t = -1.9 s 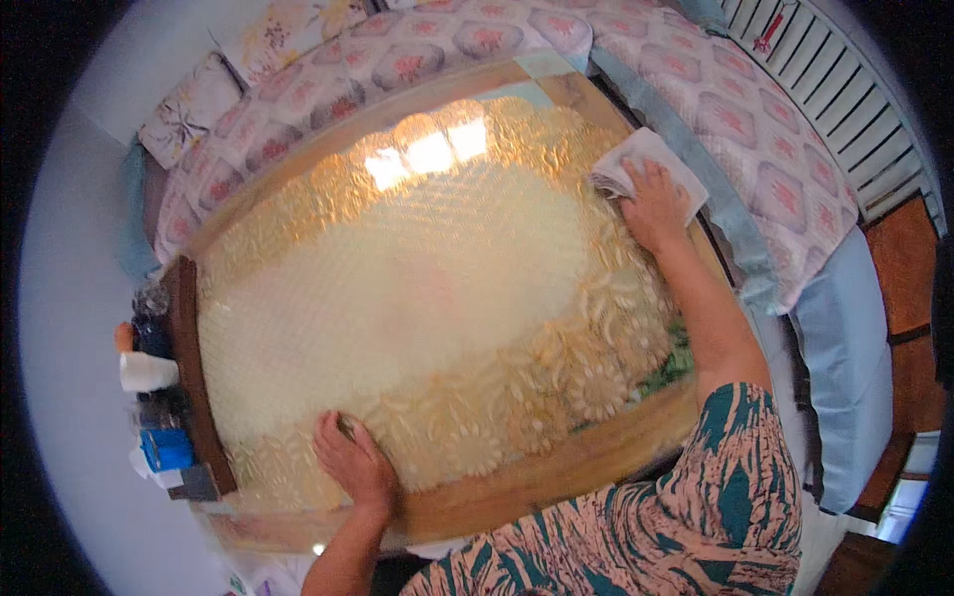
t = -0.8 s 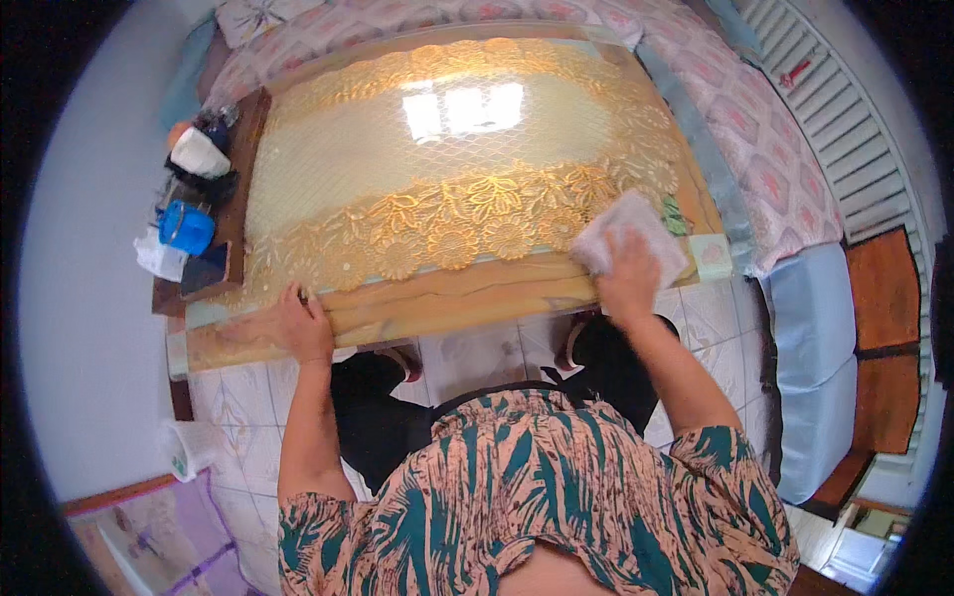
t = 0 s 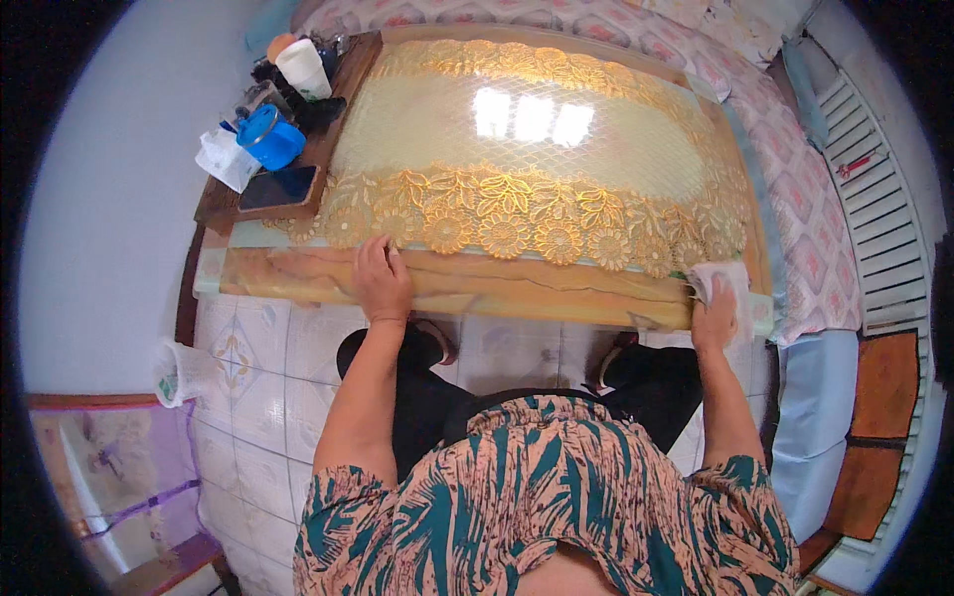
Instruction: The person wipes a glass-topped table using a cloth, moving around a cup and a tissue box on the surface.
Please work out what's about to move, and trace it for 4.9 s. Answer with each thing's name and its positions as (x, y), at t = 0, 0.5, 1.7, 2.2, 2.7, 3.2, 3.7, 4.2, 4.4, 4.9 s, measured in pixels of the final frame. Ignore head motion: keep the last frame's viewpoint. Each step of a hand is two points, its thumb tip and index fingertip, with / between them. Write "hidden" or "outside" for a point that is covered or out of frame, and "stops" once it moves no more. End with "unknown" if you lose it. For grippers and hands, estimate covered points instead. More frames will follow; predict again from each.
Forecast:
folded pale pink cloth: (721, 298) (466, 246) (395, 258) (349, 268) (375, 212) (388, 122) (388, 104) (588, 173) (450, 166) (505, 259)
left hand: (392, 254)/(386, 238) (377, 250)/(375, 238) (441, 282)/(409, 234) (392, 276)/(375, 244) (419, 220)/(405, 187) (427, 124)/(414, 104) (426, 102)/(411, 88) (613, 201)/(617, 180) (489, 182)/(485, 156) (549, 297)/(545, 256)
right hand: (685, 301)/(704, 272) (440, 298)/(445, 240) (618, 267)/(639, 238) (620, 268)/(640, 237) (624, 273)/(641, 242) (623, 290)/(645, 255) (622, 296)/(644, 258) (622, 278)/(643, 244) (619, 275)/(639, 241) (622, 264)/(640, 235)

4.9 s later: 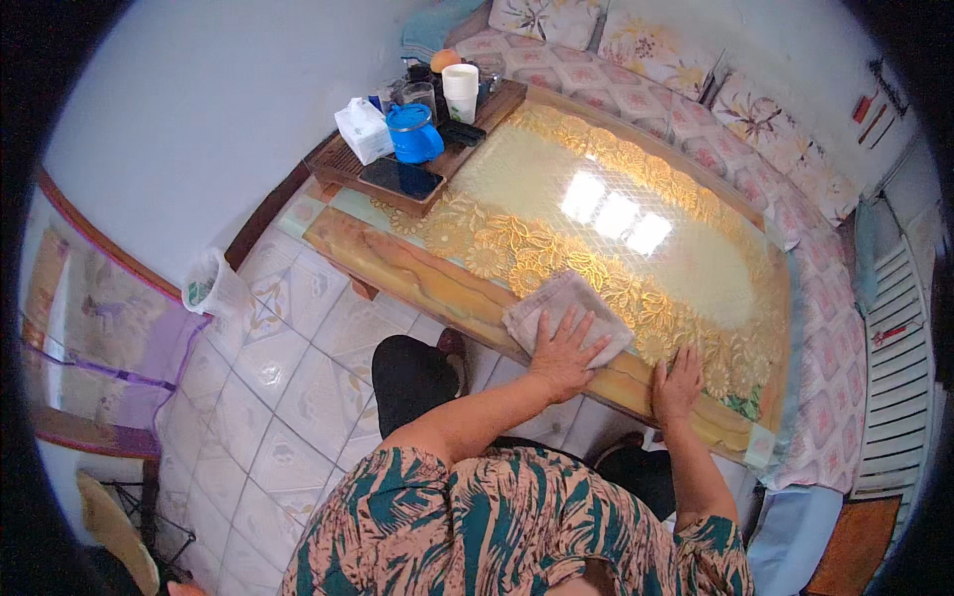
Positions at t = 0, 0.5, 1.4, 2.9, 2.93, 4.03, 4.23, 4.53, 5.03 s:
folded pale pink cloth: (568, 322) (426, 266) (311, 220) (579, 328) (579, 326) (664, 380) (545, 334) (653, 311) (716, 400)
left hand: (592, 369)/(603, 333) (463, 285)/(456, 255) (332, 221)/(322, 202) (527, 316)/(527, 287) (510, 306)/(510, 280) (439, 269)/(424, 250) (435, 266)/(419, 248) stops
right hand: (662, 365)/(686, 345) (623, 376)/(631, 364) (567, 348)/(582, 319) (566, 360)/(587, 332) (559, 359)/(582, 328) (636, 392)/(657, 365) (510, 374)/(520, 328) (616, 324)/(642, 292) (682, 408)/(709, 385)

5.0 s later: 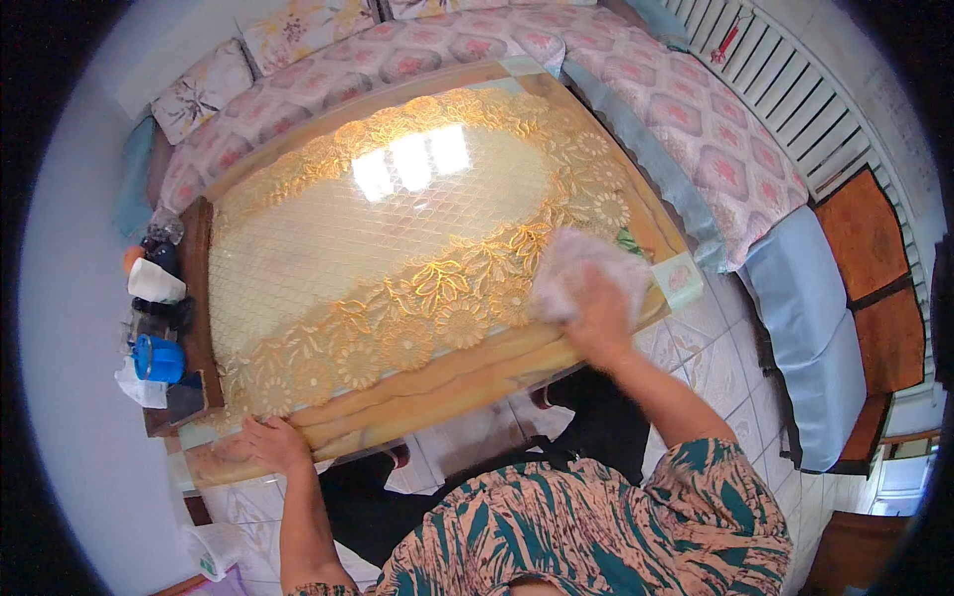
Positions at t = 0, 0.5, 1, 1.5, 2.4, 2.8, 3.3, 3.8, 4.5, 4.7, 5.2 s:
folded pale pink cloth: (592, 279) (346, 332) (650, 214) (409, 383) (342, 309) (566, 235) (440, 205) (445, 230) (364, 417) (452, 375) (367, 413)
left hand: (267, 418)/(245, 419) (268, 427)/(246, 423) (264, 435)/(243, 431) (272, 418)/(251, 416) (282, 417)/(257, 416) (279, 420)/(256, 416) (284, 425)/(259, 423) (285, 417)/(260, 416) (285, 407)/(261, 408) (280, 415)/(261, 412) (257, 423)/(258, 422)
right hand: (566, 317)/(571, 273) (353, 383)/(325, 343) (625, 229)/(638, 199) (417, 433)/(384, 392) (345, 354)/(326, 316) (548, 267)/(549, 228) (418, 231)/(423, 195) (448, 269)/(434, 233) (388, 458)/(343, 434) (481, 422)/(434, 392) (406, 452)/(351, 435)

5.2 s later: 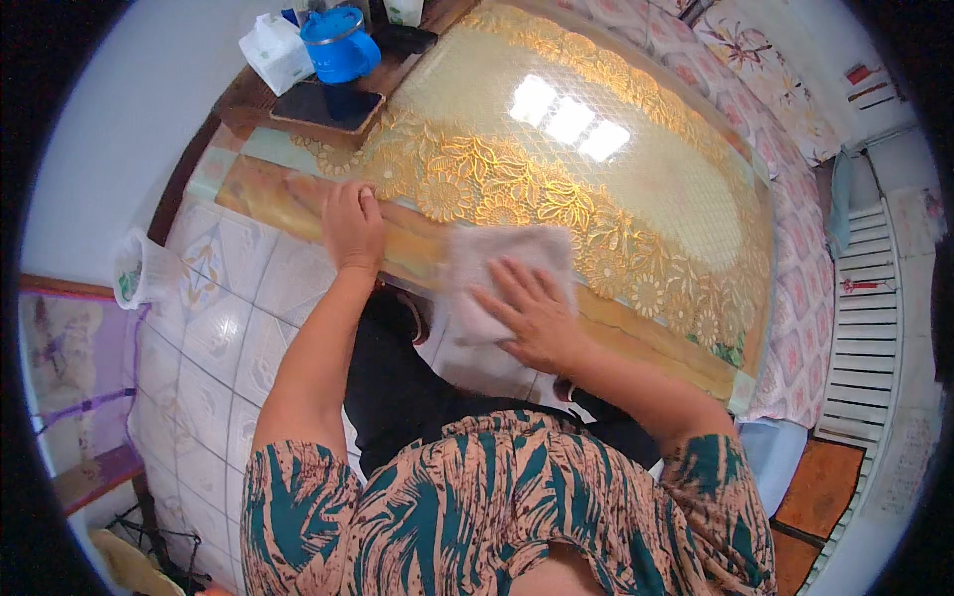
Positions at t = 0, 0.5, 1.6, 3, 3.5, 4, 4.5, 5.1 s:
folded pale pink cloth: (508, 283) (691, 283) (715, 321) (452, 226) (561, 161) (448, 154) (590, 167) (446, 103)
left hand: (366, 190)/(367, 190) (361, 195)/(362, 193) (365, 193)/(366, 192) (501, 261)/(499, 213) (600, 196)/(604, 161) (483, 181)/(491, 144) (620, 214)/(627, 181) (482, 131)/(479, 98)
right hand: (502, 344)/(476, 288) (664, 293)/(684, 267) (687, 316)/(711, 298) (611, 289)/(644, 262) (616, 302)/(645, 270) stops

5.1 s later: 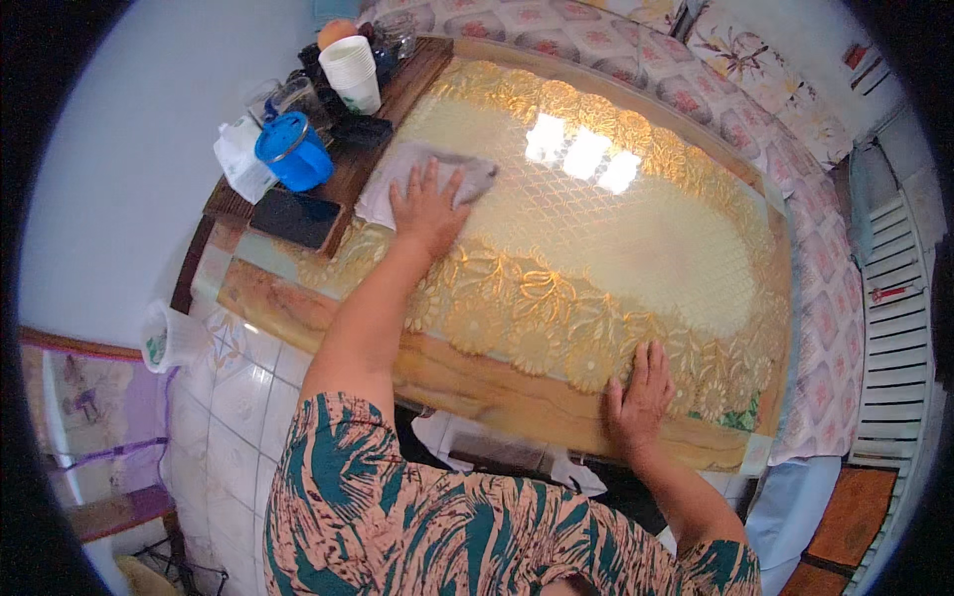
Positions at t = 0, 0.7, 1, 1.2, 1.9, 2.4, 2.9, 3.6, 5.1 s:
folded pale pink cloth: (423, 183) (351, 311) (273, 289) (237, 275) (262, 279) (497, 341) (346, 314) (534, 340) (715, 400)
left hand: (463, 209)/(457, 172) (400, 338)/(384, 294) (304, 295)/(284, 262) (262, 268)/(244, 245) (290, 282)/(273, 250) (534, 397)/(545, 348) (392, 323)/(371, 285) (573, 366)/(558, 321) (508, 327)/(513, 299)
right hand: (615, 383)/(645, 346) (601, 370)/(625, 335) (538, 374)/(560, 331) (535, 380)/(557, 335) (528, 382)/(550, 338) (563, 378)/(578, 349) (607, 451)/(612, 435) (578, 437)/(582, 422) (691, 413)/(721, 397)

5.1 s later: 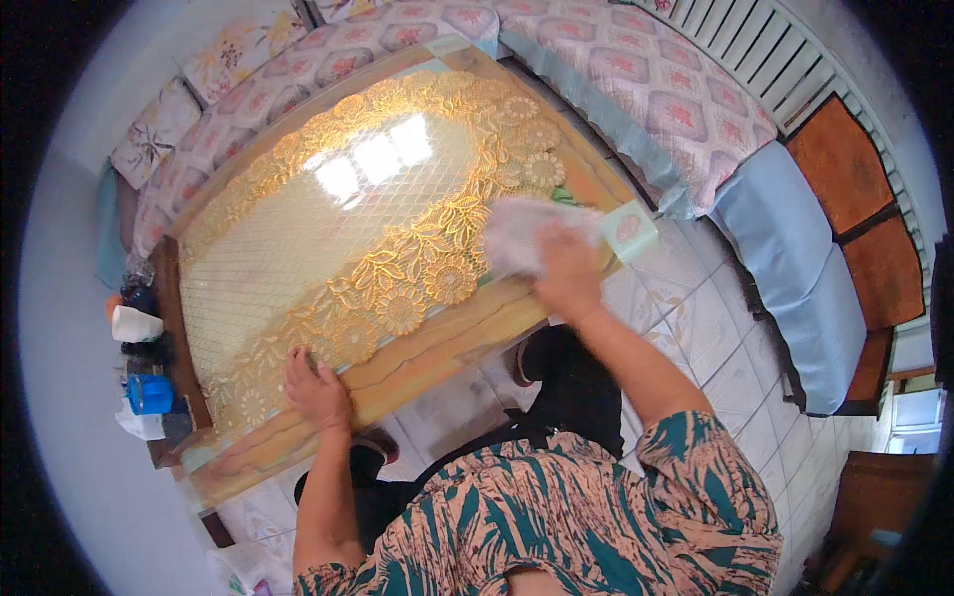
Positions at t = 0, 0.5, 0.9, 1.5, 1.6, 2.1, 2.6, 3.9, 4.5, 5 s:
folded pale pink cloth: (541, 238) (434, 327) (600, 180) (483, 171) (582, 150) (302, 293) (516, 105) (580, 240) (402, 307) (588, 194)
left hand: (320, 367)/(302, 349) (319, 369)/(301, 351) (328, 370)/(307, 351) (328, 376)/(307, 356) (329, 375)/(307, 355) (329, 383)/(307, 363) (329, 388)/(308, 368) (327, 363)/(307, 346) (329, 367)/(308, 349) (335, 372)/(311, 354)
right hand: (533, 271)/(543, 230) (449, 372)/(415, 339) (565, 204)/(578, 172) (471, 203)/(471, 169) (550, 171)/(560, 140) (319, 317)/(297, 293) (497, 131)/(501, 101) (574, 282)/(572, 243) (422, 349)/(390, 316) (563, 226)/(572, 188)

